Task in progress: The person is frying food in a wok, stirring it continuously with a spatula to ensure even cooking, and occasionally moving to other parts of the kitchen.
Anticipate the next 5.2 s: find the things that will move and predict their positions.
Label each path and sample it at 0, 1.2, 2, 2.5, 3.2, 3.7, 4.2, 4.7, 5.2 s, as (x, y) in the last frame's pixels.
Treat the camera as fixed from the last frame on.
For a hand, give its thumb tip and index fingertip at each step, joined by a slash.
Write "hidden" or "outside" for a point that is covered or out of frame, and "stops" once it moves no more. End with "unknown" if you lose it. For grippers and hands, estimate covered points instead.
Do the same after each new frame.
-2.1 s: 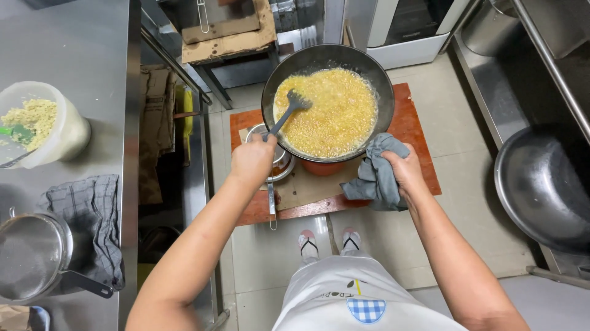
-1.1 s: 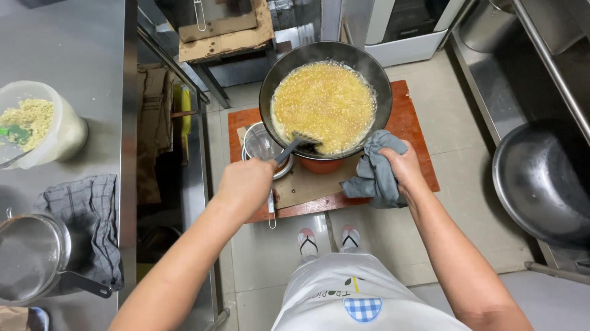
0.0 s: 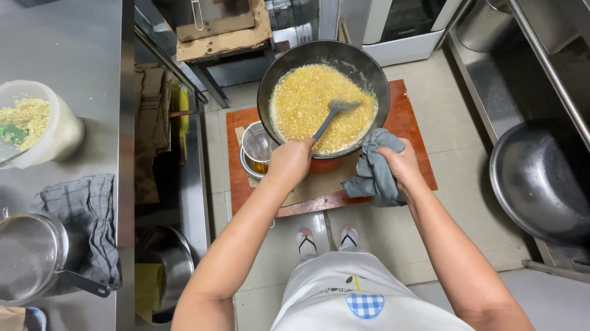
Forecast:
gray slotted spatula: (328, 120) (304, 142) (309, 103) (290, 137) (286, 152) (308, 122) (308, 103) (279, 131) (278, 152)
left hand: (310, 154)/(311, 150) (277, 168)/(283, 167) (289, 136)/(292, 133) (269, 177)/(273, 170) (253, 180)/(262, 178) (286, 152)/(291, 150) (285, 135)/(289, 133) (262, 165)/(265, 161) (243, 183)/(252, 183)

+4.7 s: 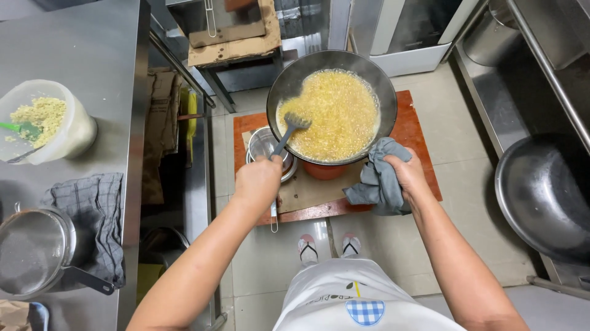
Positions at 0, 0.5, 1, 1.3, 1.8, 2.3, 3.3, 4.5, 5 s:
gray slotted spatula: (287, 136) (286, 156) (307, 130) (316, 111) (338, 125) (314, 155) (329, 133) (301, 153) (290, 152)
left hand: (268, 169)/(272, 165) (251, 185)/(259, 186) (282, 161)/(288, 159) (295, 143)/(299, 139) (319, 160)/(321, 156) (287, 179)/(293, 173) (306, 163)/(308, 158) (271, 184)/(278, 179) (259, 178)/(267, 178)

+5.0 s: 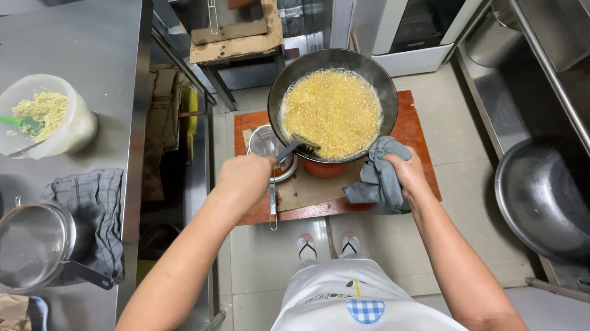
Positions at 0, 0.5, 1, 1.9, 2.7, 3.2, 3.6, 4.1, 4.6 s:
gray slotted spatula: (289, 149) (306, 118) (326, 107) (287, 140) (305, 136) (317, 105) (337, 116) (321, 151) (291, 153)
left hand: (258, 175)/(266, 175) (282, 149)/(286, 146) (295, 134)/(303, 128) (268, 173)/(272, 168) (276, 166)/(282, 166) (299, 138)/(303, 134) (320, 151)/(323, 147) (296, 176)/(302, 169) (257, 173)/(268, 169)

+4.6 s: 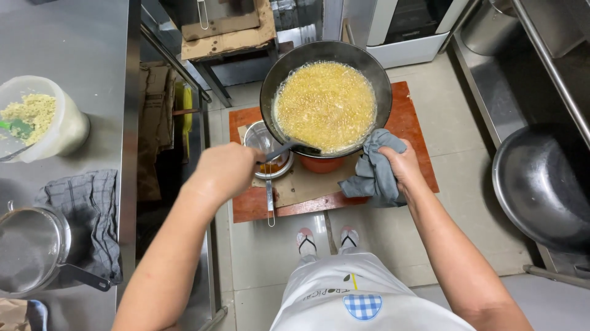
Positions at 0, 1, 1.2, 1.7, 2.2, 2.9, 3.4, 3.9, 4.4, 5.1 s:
gray slotted spatula: (283, 149) (314, 101) (304, 115) (290, 143) (279, 145) (296, 99) (330, 116) (304, 147) (292, 145) (321, 102)
left hand: (249, 171)/(261, 166) (294, 136)/(297, 133) (282, 148)/(288, 146) (257, 167)/(267, 166) (249, 172)/(256, 171) (274, 131)/(281, 126) (310, 154)/(312, 147) (270, 173)/(278, 164) (260, 170)/(268, 166) (305, 134)/(308, 128)

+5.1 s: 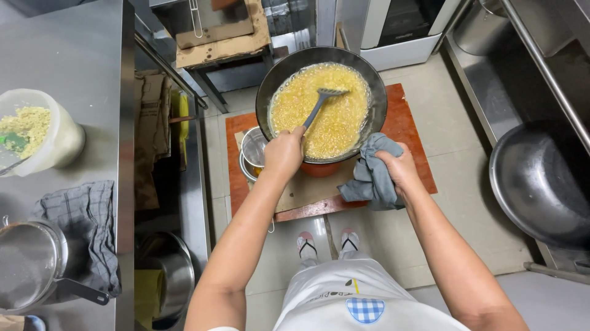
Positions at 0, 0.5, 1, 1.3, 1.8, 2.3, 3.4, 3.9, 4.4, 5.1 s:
gray slotted spatula: (317, 108) (303, 125) (285, 151) (278, 158) (278, 128) (308, 104) (266, 151) (304, 140) (314, 107) (284, 144)
left hand: (302, 139)/(305, 134) (281, 161)/(285, 159) (255, 179)/(263, 178) (243, 186)/(251, 183) (260, 159)/(263, 155) (296, 138)/(300, 131) (231, 174)/(240, 167) (280, 171)/(282, 166) (294, 139)/(298, 133) (262, 181)/(267, 178)

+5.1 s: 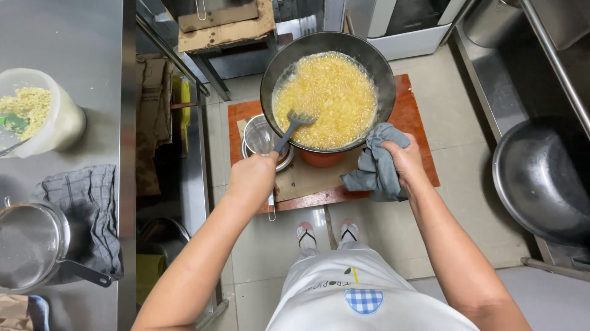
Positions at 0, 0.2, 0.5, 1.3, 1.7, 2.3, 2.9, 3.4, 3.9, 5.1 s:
gray slotted spatula: (289, 131) (286, 140) (282, 146) (305, 121) (311, 116) (310, 130) (320, 118) (313, 112) (308, 117) (320, 112)
left hand: (266, 169)/(271, 165) (258, 170)/(265, 168) (248, 172)/(257, 173) (285, 154)/(290, 153) (292, 150)/(295, 151) (297, 160)/(298, 163) (301, 150)/(302, 150) (300, 147)/(301, 146) (297, 149)/(298, 147) (303, 148)/(305, 144)

